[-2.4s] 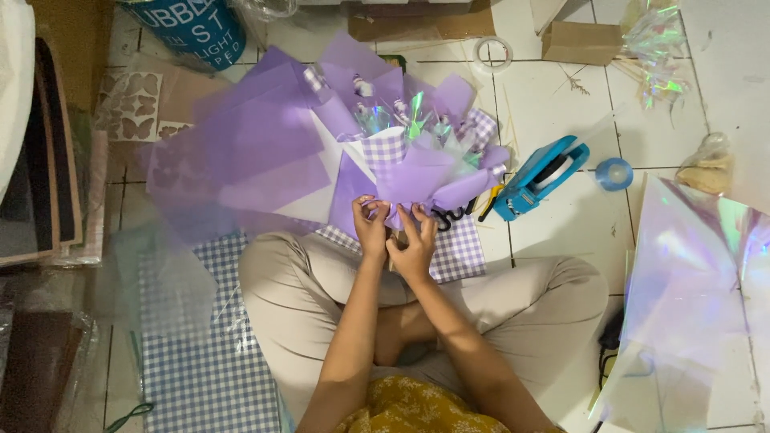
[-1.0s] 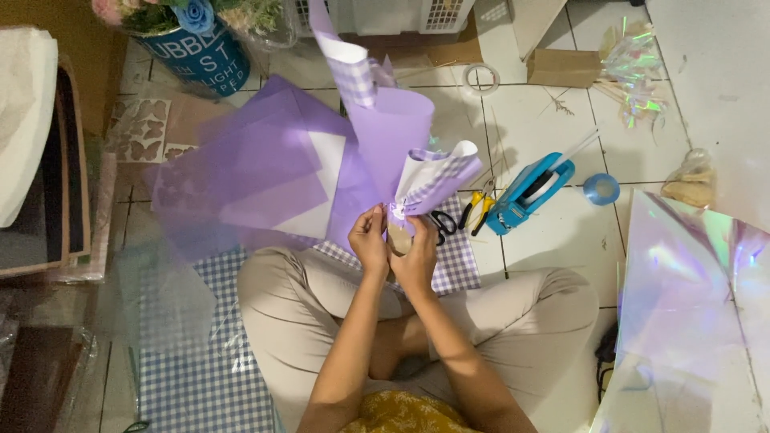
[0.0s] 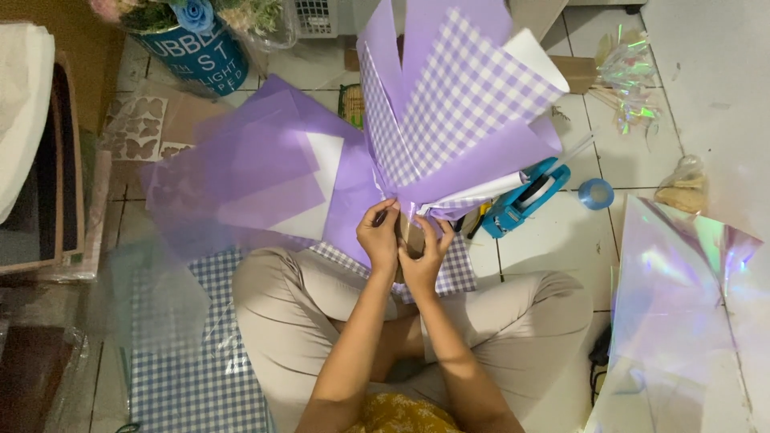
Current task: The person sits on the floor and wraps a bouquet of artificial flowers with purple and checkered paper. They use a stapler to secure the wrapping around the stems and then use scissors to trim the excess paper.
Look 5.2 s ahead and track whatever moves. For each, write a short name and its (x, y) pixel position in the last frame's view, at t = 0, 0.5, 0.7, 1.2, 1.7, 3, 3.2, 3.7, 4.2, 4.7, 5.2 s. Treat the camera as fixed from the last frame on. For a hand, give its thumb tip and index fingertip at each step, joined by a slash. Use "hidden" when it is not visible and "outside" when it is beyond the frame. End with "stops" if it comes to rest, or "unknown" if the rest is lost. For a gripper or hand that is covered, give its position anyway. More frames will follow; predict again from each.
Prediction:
purple wrapped butterfly bouquet: (439, 126) (433, 125) (433, 125) (407, 127) (411, 156) (410, 164) (410, 163) (406, 167) (406, 164) (395, 147) (401, 140)
left hand: (398, 205)/(391, 199) (394, 209)/(390, 205) (390, 211)/(391, 202) (398, 215)/(396, 199) (377, 219)/(372, 213) (379, 173)/(372, 166) (381, 164)/(374, 162) (403, 228)/(393, 225) (404, 228)/(391, 222) (411, 241)/(393, 219) (409, 243)/(399, 232)
right hand: (399, 238)/(416, 218) (397, 239)/(422, 217) (396, 237)/(422, 217) (410, 229)/(429, 214) (401, 240)/(409, 219) (384, 254)/(399, 222) (382, 255)/(397, 222) (406, 242)/(414, 218) (405, 237)/(410, 214) (410, 245)/(407, 225) (430, 206)/(428, 190)

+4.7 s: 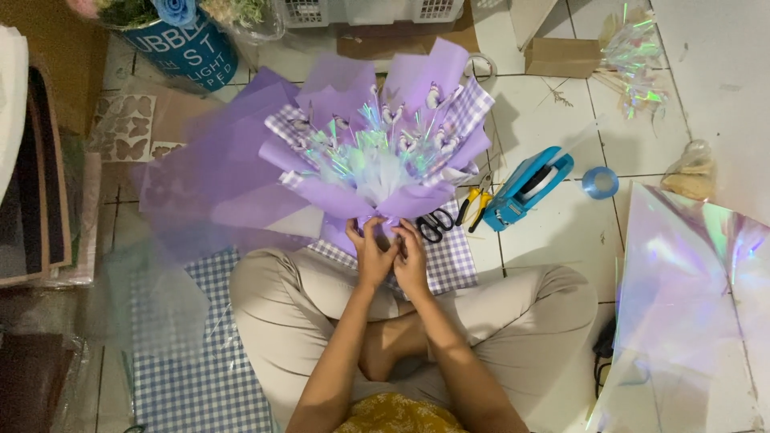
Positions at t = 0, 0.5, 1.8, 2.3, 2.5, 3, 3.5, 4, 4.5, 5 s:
purple wrapped butterfly bouquet: (379, 147) (384, 140) (381, 139) (383, 140) (386, 141) (382, 142) (374, 143) (380, 160) (383, 169) (383, 168)
left hand: (399, 243)/(380, 221) (399, 244)/(387, 234) (396, 243)/(383, 232) (399, 241)/(383, 230) (400, 238)/(381, 231) (400, 246)/(386, 230) (398, 241)/(380, 227) (382, 227)/(368, 225) (383, 221)/(361, 227) (382, 223)/(368, 232)
right hand: (398, 248)/(393, 228) (412, 212)/(409, 196) (410, 237)/(403, 232) (394, 240)/(401, 221) (397, 235)/(410, 213) (416, 201)/(423, 212) (408, 241)/(410, 240) (390, 240)/(394, 225) (386, 250)/(390, 227) (386, 250)/(384, 224)

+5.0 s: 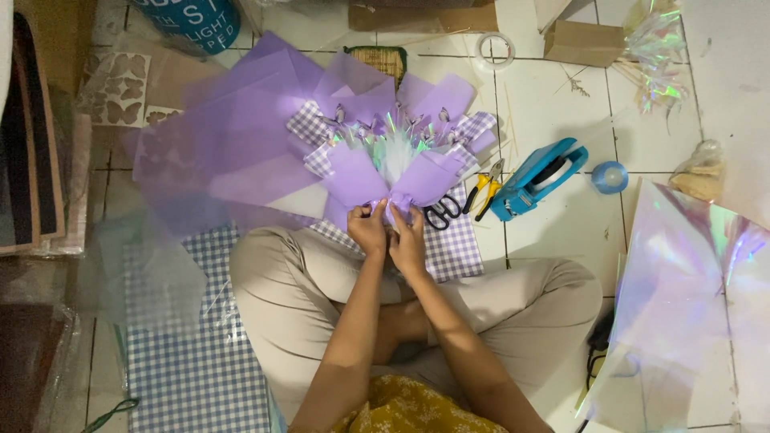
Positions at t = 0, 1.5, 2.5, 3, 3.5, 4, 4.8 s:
right hand: (391, 232)/(391, 205) (344, 170)/(346, 168) (535, 200)/(555, 200) (520, 220)/(524, 216) (518, 219)/(526, 216) (523, 219)/(529, 216) (528, 213)/(526, 220)

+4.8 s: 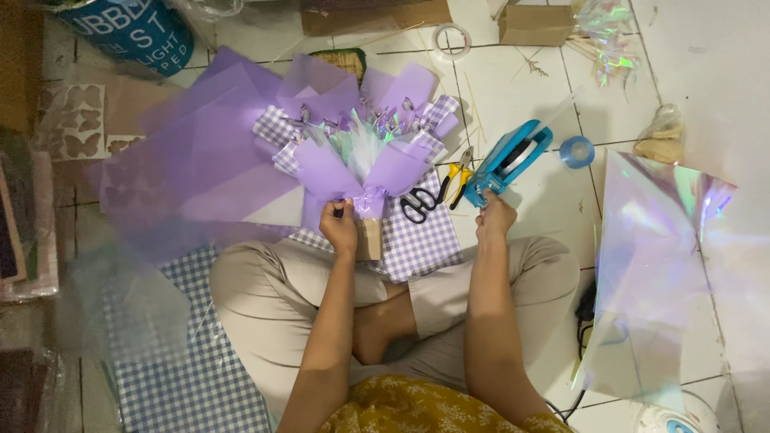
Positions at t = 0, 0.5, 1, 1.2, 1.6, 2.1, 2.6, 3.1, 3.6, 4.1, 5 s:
purple wrapped butterfly bouquet: (361, 144) (359, 144) (356, 144) (357, 143) (359, 144) (362, 144) (363, 143) (362, 141) (359, 140) (360, 139) (360, 125)
left hand: (349, 201)/(345, 207) (349, 202)/(345, 208) (352, 204)/(348, 209) (351, 204)/(348, 210) (348, 205)/(349, 207) (351, 209)/(350, 205) (342, 205)/(346, 201) (346, 200)/(345, 199) (347, 199)/(338, 197) (343, 199)/(336, 197) (354, 198)/(350, 191)
right hand: (486, 190)/(485, 197) (425, 190)/(422, 171) (341, 222)/(324, 186) (349, 221)/(325, 209) (351, 203)/(330, 214) (351, 202)/(328, 212) (354, 200)/(330, 209) (362, 189)/(338, 184) (369, 209)/(362, 202) (349, 230)/(359, 199) (360, 228)/(361, 201)

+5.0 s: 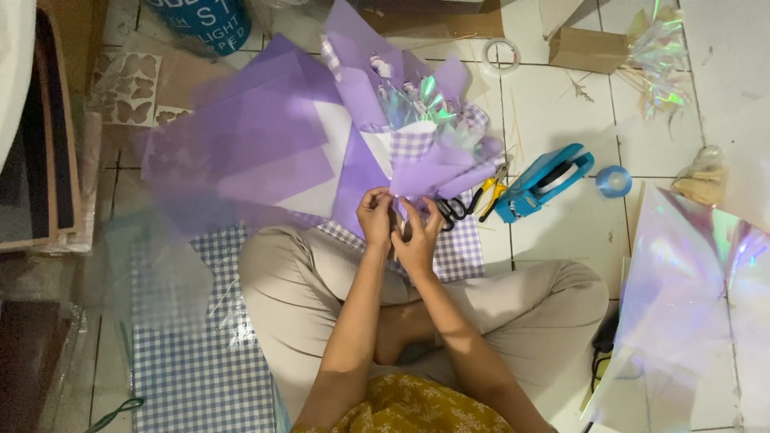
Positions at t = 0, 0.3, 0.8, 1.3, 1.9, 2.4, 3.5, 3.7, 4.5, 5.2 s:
purple wrapped butterfly bouquet: (411, 126) (411, 125) (419, 123) (437, 119) (440, 105) (438, 102) (413, 117) (415, 130) (447, 125) (459, 127)
left hand: (393, 196)/(390, 189) (390, 194)/(390, 187) (398, 188)/(396, 187) (404, 192)/(399, 186) (407, 189)/(401, 184) (396, 186)/(385, 186) (418, 210)/(394, 190) (409, 211)/(388, 198) (407, 225)/(401, 197) (413, 175)/(397, 178)
right hand: (396, 227)/(403, 201) (396, 228)/(409, 205) (403, 227)/(414, 201) (400, 224)/(420, 200) (407, 220)/(421, 197) (407, 223)/(421, 200) (411, 227)/(414, 211) (408, 225)/(416, 214) (405, 225)/(431, 208) (415, 230)/(439, 214)

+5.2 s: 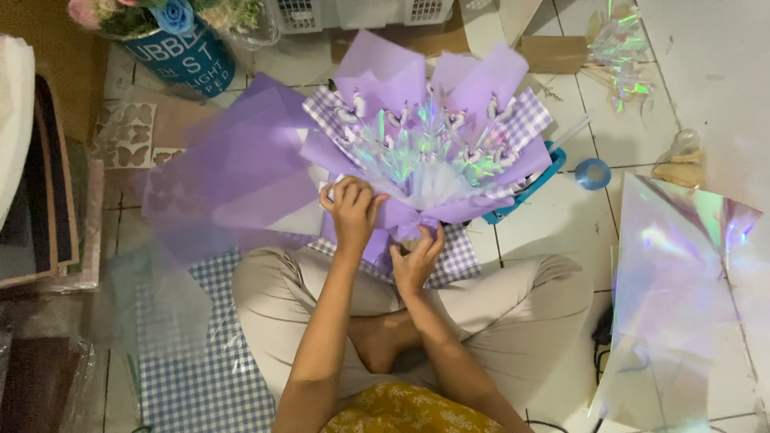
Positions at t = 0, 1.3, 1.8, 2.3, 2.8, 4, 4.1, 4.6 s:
purple wrapped butterfly bouquet: (427, 144) (399, 167) (397, 165) (396, 165) (402, 167) (387, 167) stops
left hand: (387, 194)/(373, 198) (394, 223)/(375, 220) (394, 225)/(375, 222) (355, 188)/(325, 177) (360, 182)/(350, 179) (384, 227)/(374, 223) (386, 227)/(373, 226) (395, 238)/(390, 222)
right hand: (400, 246)/(420, 228) (395, 218)/(391, 200) (377, 210)/(382, 210) (401, 218)/(403, 209) (380, 251)/(395, 221) (392, 245)/(393, 215) (392, 243)/(393, 214) (394, 247)/(399, 220)

